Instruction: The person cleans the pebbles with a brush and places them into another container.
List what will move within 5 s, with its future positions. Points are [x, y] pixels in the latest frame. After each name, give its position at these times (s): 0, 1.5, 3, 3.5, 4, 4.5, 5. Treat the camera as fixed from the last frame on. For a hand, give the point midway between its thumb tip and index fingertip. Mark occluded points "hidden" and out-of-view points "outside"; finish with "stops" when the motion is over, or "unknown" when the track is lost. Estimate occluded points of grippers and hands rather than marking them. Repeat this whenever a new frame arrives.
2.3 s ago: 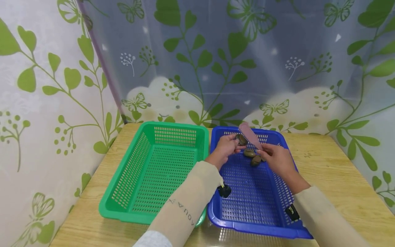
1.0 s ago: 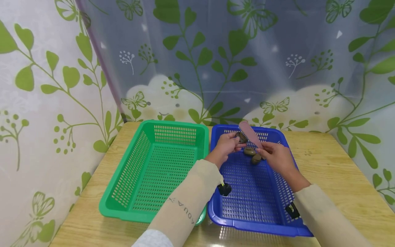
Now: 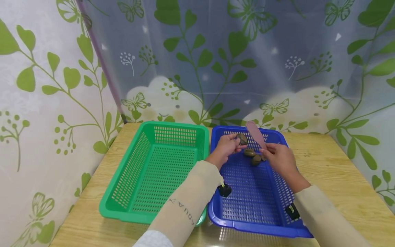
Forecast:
pink brush: [257, 136] [246, 138] [248, 139] [255, 137] [246, 139] [253, 138] [248, 137]
right hand: [259, 146] [250, 148] [252, 149] [257, 146] [251, 148] [256, 148] [252, 146]

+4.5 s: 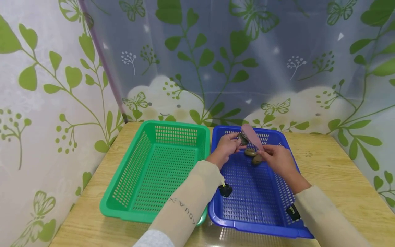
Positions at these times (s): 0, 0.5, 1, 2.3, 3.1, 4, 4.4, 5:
dark gray pebble: [243, 139] [242, 139] [242, 139] [242, 139] [230, 125] [186, 131] [168, 140] [162, 152]
left hand: [238, 135] [239, 137] [238, 136] [238, 136] [227, 123] [185, 128] [167, 136] [161, 145]

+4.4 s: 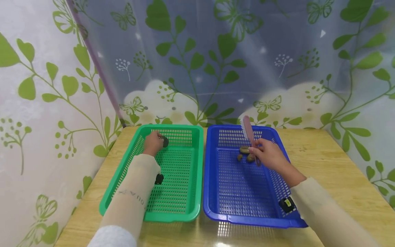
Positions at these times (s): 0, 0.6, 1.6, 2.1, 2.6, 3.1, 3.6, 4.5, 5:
pink brush: [249, 133] [250, 133] [257, 133] [258, 132] [260, 132] [257, 134] [256, 134] stops
dark gray pebble: [164, 141] [158, 153] stops
left hand: [164, 137] [158, 147] [203, 121] [237, 132] unknown
right hand: [249, 146] [249, 146] [255, 145] [257, 144] [257, 145] [256, 147] [255, 147] stops

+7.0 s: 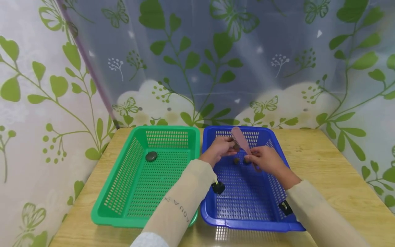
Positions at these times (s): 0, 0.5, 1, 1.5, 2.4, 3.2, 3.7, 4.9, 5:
right hand: [244, 156] [247, 156] [244, 154] [246, 155] [245, 151] [247, 154] [244, 151] [249, 149] [248, 149]

